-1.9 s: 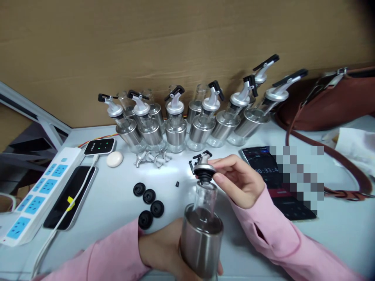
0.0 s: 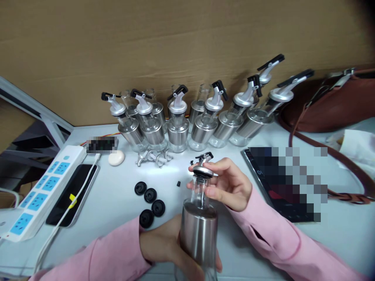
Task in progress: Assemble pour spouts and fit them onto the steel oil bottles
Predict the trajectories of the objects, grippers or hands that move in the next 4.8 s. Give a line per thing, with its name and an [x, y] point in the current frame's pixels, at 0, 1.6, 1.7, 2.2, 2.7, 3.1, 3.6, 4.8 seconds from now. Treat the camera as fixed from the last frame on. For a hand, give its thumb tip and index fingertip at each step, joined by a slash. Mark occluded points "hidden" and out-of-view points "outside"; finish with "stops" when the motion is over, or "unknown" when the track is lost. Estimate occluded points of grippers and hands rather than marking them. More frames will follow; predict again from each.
steel and glass oil bottle: [199, 233] [258, 159] [251, 156] [241, 151] [236, 137] [228, 125] stops
assembled pour spout with black lever: [203, 167] [309, 130] [299, 129] [276, 124] [263, 108] [247, 93] stops
left hand: outside/[216, 248] [209, 236]/[215, 228] [210, 236]/[215, 229] [209, 228]/[215, 230] [200, 237]/[209, 232] [188, 221]/[189, 188] [190, 224]/[189, 189] [198, 238]/[215, 237]
right hand: [207, 191]/[208, 172] [278, 146]/[298, 128] [273, 146]/[297, 135] [249, 145]/[269, 121] [241, 145]/[238, 143] [230, 152]/[224, 145] [219, 173]/[212, 176] [211, 177]/[205, 180]

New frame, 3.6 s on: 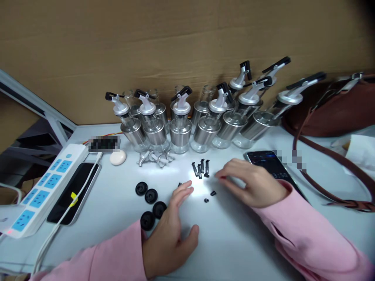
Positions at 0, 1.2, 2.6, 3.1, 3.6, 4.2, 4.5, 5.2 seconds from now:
small black spout cap: [179, 184] [179, 184] [182, 188] hidden hidden hidden hidden [208, 200]
left hand: [191, 226]/[190, 191] [199, 241]/[216, 241] [201, 242]/[215, 245] [199, 245]/[201, 240] [176, 219]/[188, 206] [182, 218]/[193, 218] [184, 220]/[190, 213] [170, 195]/[169, 180]
right hand: [221, 176]/[214, 178] [212, 179]/[206, 182] [187, 198]/[180, 195] [193, 194]/[190, 195] [195, 195]/[190, 196] [199, 193]/[193, 195] [201, 194]/[194, 195] [209, 189]/[201, 190]

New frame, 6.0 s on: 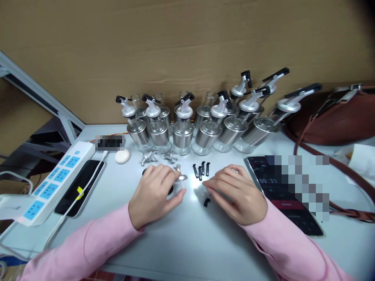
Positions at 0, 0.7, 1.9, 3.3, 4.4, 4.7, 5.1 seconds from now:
silver spout body: [179, 176] [195, 197] [192, 194] [196, 199] stops
small black spout cap: [207, 201] [207, 201] [204, 187] stops
left hand: [182, 186]/[181, 176] [192, 213]/[199, 203] [188, 210]/[197, 197] [192, 210]/[199, 203] [189, 209]/[197, 198] stops
right hand: [210, 186]/[202, 187] [217, 199]/[207, 196] [208, 188]/[203, 189] [206, 190]/[209, 192] [205, 189]/[206, 192] stops

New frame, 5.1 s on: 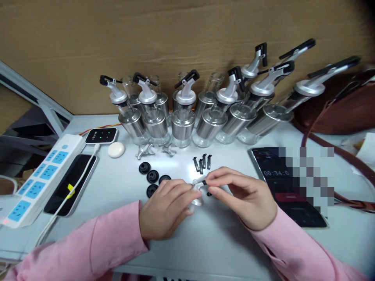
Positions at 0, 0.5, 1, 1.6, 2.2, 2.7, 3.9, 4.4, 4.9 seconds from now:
silver spout body: [197, 194] [205, 192] [211, 192] [204, 212] [211, 211] [209, 208] [204, 184] [204, 185] [202, 188]
black ribbed rubber stopper: [165, 179] [161, 180] [173, 184] [191, 189] [195, 193] [194, 191] [195, 195] stops
left hand: [192, 210]/[199, 195] [179, 193]/[194, 182] [188, 196]/[196, 190] [181, 197]/[190, 196] [182, 197]/[194, 199] [186, 197]/[190, 193] [185, 198]/[188, 198] [184, 198]/[188, 198] [185, 201]/[193, 184]
right hand: [209, 187]/[209, 189] [209, 183]/[208, 181] [214, 179]/[211, 177] [207, 197]/[202, 198] [212, 194]/[208, 196] [211, 194]/[209, 194] [216, 181]/[216, 178] [215, 181]/[217, 178] [213, 185]/[214, 183]

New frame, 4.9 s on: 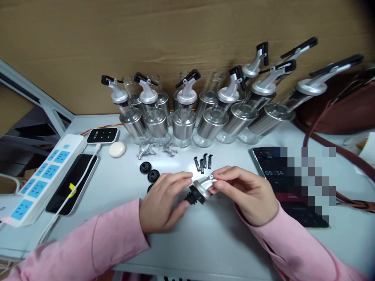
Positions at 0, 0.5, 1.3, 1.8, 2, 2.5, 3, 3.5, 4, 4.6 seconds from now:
silver spout body: [203, 187] [202, 195] [197, 203] [194, 189] [196, 189] [193, 188] [192, 191] [193, 195] [193, 197] [198, 193]
black ribbed rubber stopper: [195, 196] [194, 204] [189, 210] [188, 201] [195, 201] [196, 200] [195, 204] [194, 207] [195, 209] [198, 206]
left hand: [186, 201]/[193, 183] [188, 206]/[200, 191] [190, 213]/[197, 199] [186, 210]/[191, 190] [190, 209]/[195, 190] [193, 209]/[194, 190] [193, 209]/[190, 200] [190, 210]/[187, 204] [189, 211]/[187, 207] [192, 206]/[194, 195]
right hand: [214, 184]/[215, 183] [209, 190]/[212, 189] [203, 196]/[211, 198] [212, 186]/[209, 185] [200, 202]/[196, 181] [203, 205]/[195, 188] [204, 207]/[194, 191] [203, 211]/[198, 199] [204, 214]/[200, 205] [207, 206]/[208, 206]

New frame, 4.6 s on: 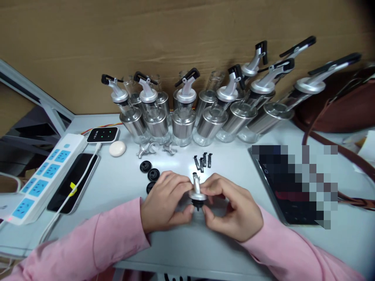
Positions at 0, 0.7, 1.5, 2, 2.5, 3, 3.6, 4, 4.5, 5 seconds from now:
silver spout body: [197, 191] [191, 184] [188, 187] [189, 188] [195, 189] [195, 189] [195, 191] [197, 191] [195, 191] [191, 187]
black ribbed rubber stopper: [198, 204] [193, 198] [186, 200] [186, 200] [190, 203] stops
small black spout cap: hidden [184, 172] [185, 174] [186, 174] [192, 177] [193, 175] [193, 175] [194, 175] hidden hidden
black spout lever: [197, 162] [197, 162] [197, 177] [199, 173] [202, 173] [199, 176] [199, 176] [199, 175] [197, 175] [193, 179]
left hand: [191, 204]/[194, 193] [191, 201]/[199, 187] [185, 201]/[194, 193] [186, 201]/[195, 194] [187, 203]/[198, 198] [189, 203]/[200, 197] [194, 206]/[200, 181] [198, 214]/[201, 187] [195, 209]/[198, 188] [195, 210]/[195, 188]
right hand: [206, 204]/[208, 203] [205, 182]/[197, 176] [200, 181]/[203, 182] [208, 176]/[208, 178] [207, 182]/[215, 188] [204, 186]/[209, 190] [205, 185]/[209, 189] [204, 187]/[206, 180] [198, 200]/[195, 178] [201, 194]/[195, 190]

